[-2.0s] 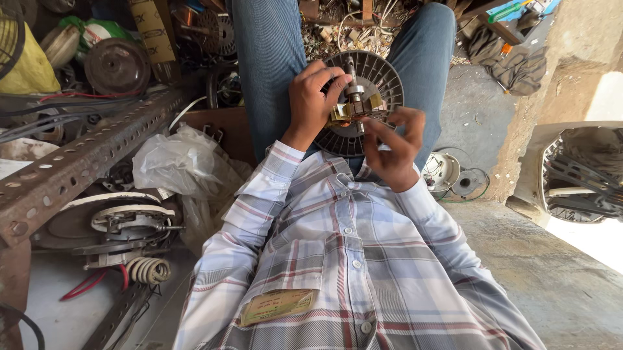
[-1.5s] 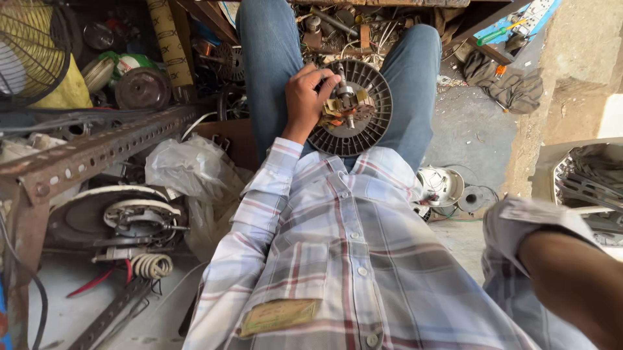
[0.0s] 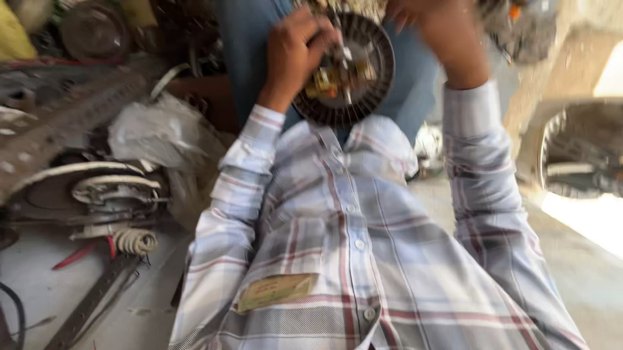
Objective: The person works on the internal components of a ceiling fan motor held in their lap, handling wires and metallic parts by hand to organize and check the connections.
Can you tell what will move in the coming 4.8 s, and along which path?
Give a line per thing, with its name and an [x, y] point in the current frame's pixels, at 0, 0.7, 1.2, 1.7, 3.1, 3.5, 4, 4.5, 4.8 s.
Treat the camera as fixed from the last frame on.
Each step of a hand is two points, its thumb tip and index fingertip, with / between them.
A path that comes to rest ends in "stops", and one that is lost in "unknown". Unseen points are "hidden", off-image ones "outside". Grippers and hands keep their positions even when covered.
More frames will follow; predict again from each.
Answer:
motor core with steel shaft and copper windings: [343, 78] [348, 91] [355, 92] [350, 91] stops
left hand: [337, 34]/[326, 33] [372, 129]/[366, 105] [338, 98]/[328, 107] [340, 38]/[328, 37] [351, 32]/[336, 41] [363, 33]/[350, 38] [355, 27]/[345, 31] [368, 59]/[353, 68] [355, 145]/[355, 134]
right hand: [382, 43]/[380, 39] [353, 75]/[350, 71] [362, 129]/[360, 106] [369, 64]/[376, 72] [385, 80]/[375, 73] [378, 75]/[370, 75] [369, 54]/[360, 63] [359, 62]/[354, 56] [372, 61]/[372, 53]

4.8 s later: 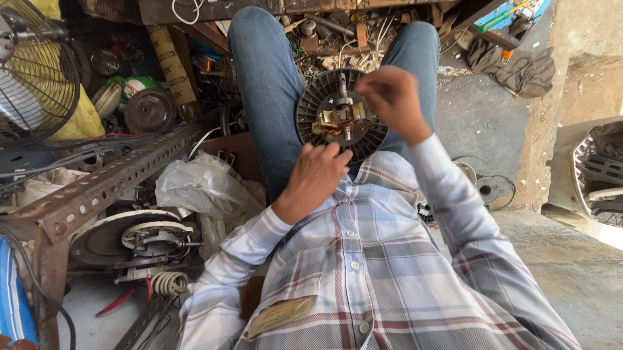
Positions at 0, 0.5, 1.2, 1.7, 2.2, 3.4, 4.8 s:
left hand: [347, 165]/[347, 155] [344, 98]/[334, 99] [364, 122]/[350, 126] [329, 129]/[317, 133] [356, 57]/[341, 59] [361, 54]/[352, 55] [367, 78]/[358, 76]
right hand: [361, 90]/[360, 84] [351, 160]/[348, 132] [356, 95]/[351, 91] [354, 154]/[351, 134] [342, 89]/[338, 85] [347, 85]/[344, 76] [345, 93]/[344, 80]

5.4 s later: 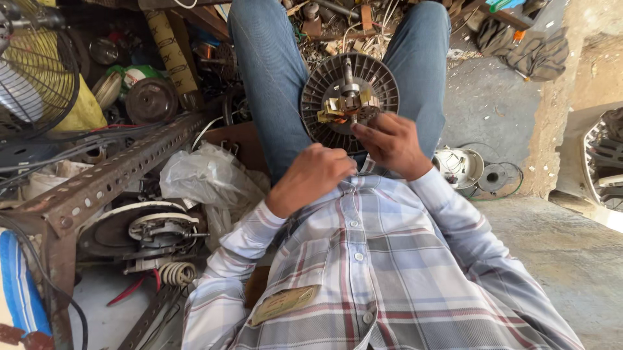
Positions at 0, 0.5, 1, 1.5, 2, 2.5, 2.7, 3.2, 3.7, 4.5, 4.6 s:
left hand: [354, 172]/[349, 171] [351, 58]/[340, 60] [365, 124]/[358, 126] [331, 113]/[318, 119] [354, 43]/[349, 47] [343, 154]/[339, 155] [347, 160]/[340, 159] [331, 86]/[320, 85] [360, 58]/[354, 61] [369, 130]/[364, 126] [369, 127]/[364, 122]
right hand: [360, 134]/[356, 126] [369, 105]/[382, 106] [360, 86]/[355, 83] [354, 139]/[352, 121] [347, 74]/[348, 74] [376, 81]/[378, 77] [364, 132]/[356, 121] [349, 140]/[346, 119] [346, 75]/[348, 73] [368, 112]/[370, 97] [370, 103]/[369, 93]

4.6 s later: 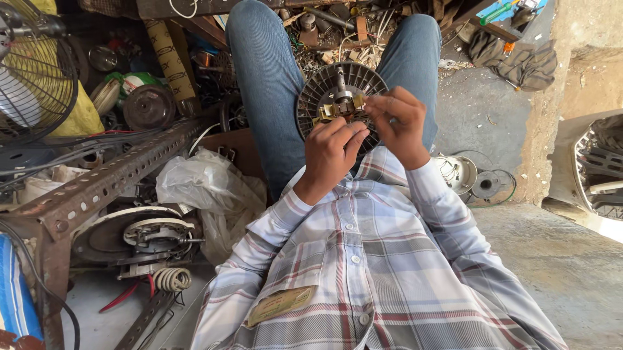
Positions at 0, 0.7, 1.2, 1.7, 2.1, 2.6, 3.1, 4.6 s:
motor core with steel shaft and copper windings: [344, 109] [345, 108] [345, 107] [345, 106] [347, 107] [357, 138] [362, 155] [342, 108]
left hand: [367, 130]/[362, 126] [356, 170]/[348, 167] [331, 100]/[320, 103] [338, 71]/[331, 74] [340, 77]/[330, 82] [351, 84]/[341, 84] [367, 94]/[351, 85] [336, 68]/[322, 71]
right hand: [368, 107]/[368, 98] [364, 80]/[362, 82] [351, 146]/[349, 121] [352, 128]/[347, 117] [352, 122]/[347, 116] [411, 144]/[412, 139] [369, 120]/[375, 112] [357, 129]/[363, 122]

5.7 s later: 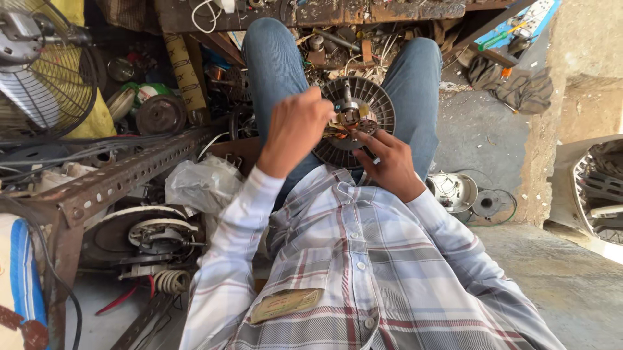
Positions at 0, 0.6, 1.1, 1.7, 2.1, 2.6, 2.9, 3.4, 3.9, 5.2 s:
left hand: [333, 113]/[326, 116] [357, 71]/[350, 77] [346, 159]/[350, 150] [343, 82]/[330, 84] [343, 64]/[334, 69] [344, 72]/[332, 81] [344, 71]/[331, 80] [344, 71]/[331, 80] [344, 72]/[332, 80] [352, 161]/[348, 157]
right hand: [355, 153]/[353, 133] [351, 90]/[346, 86] [375, 99]/[378, 102] [354, 149]/[351, 128] [361, 129]/[368, 117] [353, 124]/[357, 104] [352, 123]/[358, 105] [351, 127]/[348, 103] [345, 126]/[342, 108] [370, 91]/[363, 88]

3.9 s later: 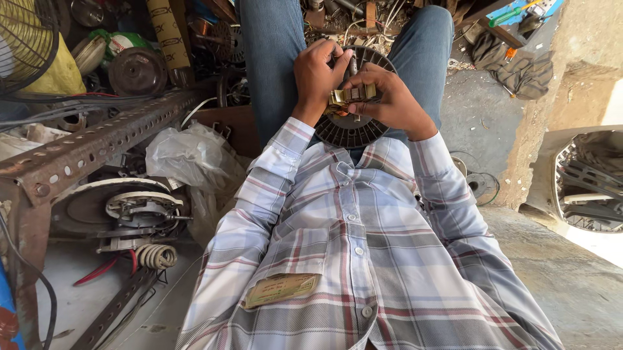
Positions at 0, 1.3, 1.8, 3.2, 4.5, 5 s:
left hand: [349, 50]/[336, 59] [352, 150]/[348, 145] [346, 76]/[333, 75] [345, 64]/[335, 64] [338, 80]/[328, 86] [356, 21]/[344, 28]
right hand: [348, 112]/[346, 92] [377, 75]/[370, 71] [360, 141]/[357, 114] [357, 136]/[356, 107] [357, 141]/[360, 117] [384, 73]/[386, 84]

